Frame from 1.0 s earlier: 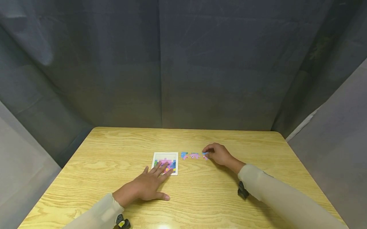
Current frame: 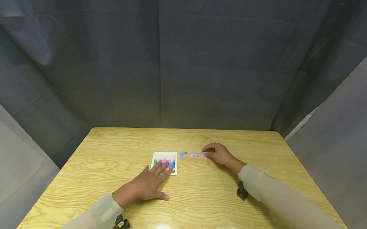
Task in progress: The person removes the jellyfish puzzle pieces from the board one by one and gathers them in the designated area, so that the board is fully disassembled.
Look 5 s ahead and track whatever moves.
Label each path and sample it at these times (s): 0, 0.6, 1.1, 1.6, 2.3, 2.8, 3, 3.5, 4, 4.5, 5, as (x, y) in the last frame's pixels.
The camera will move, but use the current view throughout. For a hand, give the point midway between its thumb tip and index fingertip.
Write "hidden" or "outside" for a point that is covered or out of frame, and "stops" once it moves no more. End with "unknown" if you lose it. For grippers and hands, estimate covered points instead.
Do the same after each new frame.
right hand: (209, 152) (209, 151) (206, 150) (198, 151) (183, 154) (174, 156) (172, 158) (167, 161) stops

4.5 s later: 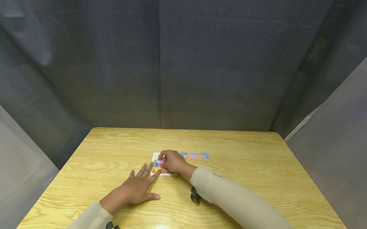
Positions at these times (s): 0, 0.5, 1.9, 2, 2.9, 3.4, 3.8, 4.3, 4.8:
green and pink edge puzzle piece: (157, 164) (157, 164) (157, 163) (157, 163) (164, 161) (175, 160) (181, 162) (182, 164) (183, 166)
right hand: (167, 164) (167, 163) (166, 160) (166, 160) (173, 158) (182, 157) (188, 159) (191, 161) (191, 161)

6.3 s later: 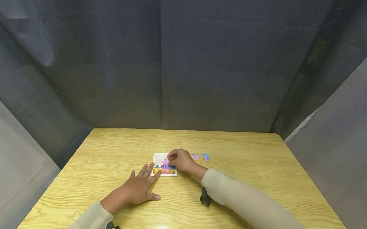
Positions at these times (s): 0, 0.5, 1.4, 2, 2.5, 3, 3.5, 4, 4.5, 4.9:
pink and purple center puzzle piece: (165, 164) (165, 164) (165, 163) (165, 162) (165, 161) (168, 160) (178, 161) (190, 162) (194, 164) (195, 166)
right hand: (174, 160) (171, 162) (171, 161) (171, 159) (171, 158) (174, 157) (184, 157) (195, 158) (200, 160) (200, 162)

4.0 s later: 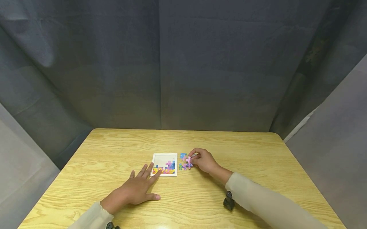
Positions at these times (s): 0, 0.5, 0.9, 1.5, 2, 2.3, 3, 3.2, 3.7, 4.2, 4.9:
pink and purple center puzzle piece: (189, 162) (194, 164) (194, 166) stops
right hand: (195, 158) (199, 160) (200, 161) (200, 162) (194, 159) (188, 159) (179, 163) stops

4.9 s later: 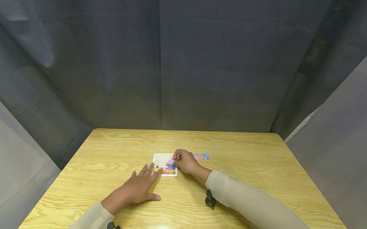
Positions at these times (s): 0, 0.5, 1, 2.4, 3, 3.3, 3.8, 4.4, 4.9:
dark blue and pink edge puzzle piece: (171, 163) (172, 163) (173, 161) (203, 165) (206, 166) stops
left hand: (169, 181) (172, 184) (172, 184) (172, 184) (172, 184) (172, 184) (173, 184) (166, 185) (163, 186)
right hand: (179, 161) (179, 161) (181, 159) (210, 162) (213, 163) (213, 164) (214, 164) (214, 163) (208, 158)

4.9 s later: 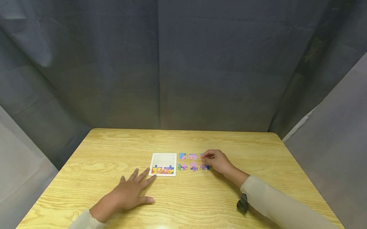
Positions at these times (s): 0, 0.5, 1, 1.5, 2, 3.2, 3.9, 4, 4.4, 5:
right hand: (207, 158) (190, 158) (176, 162) (167, 164) (165, 166) (163, 168) (163, 166) stops

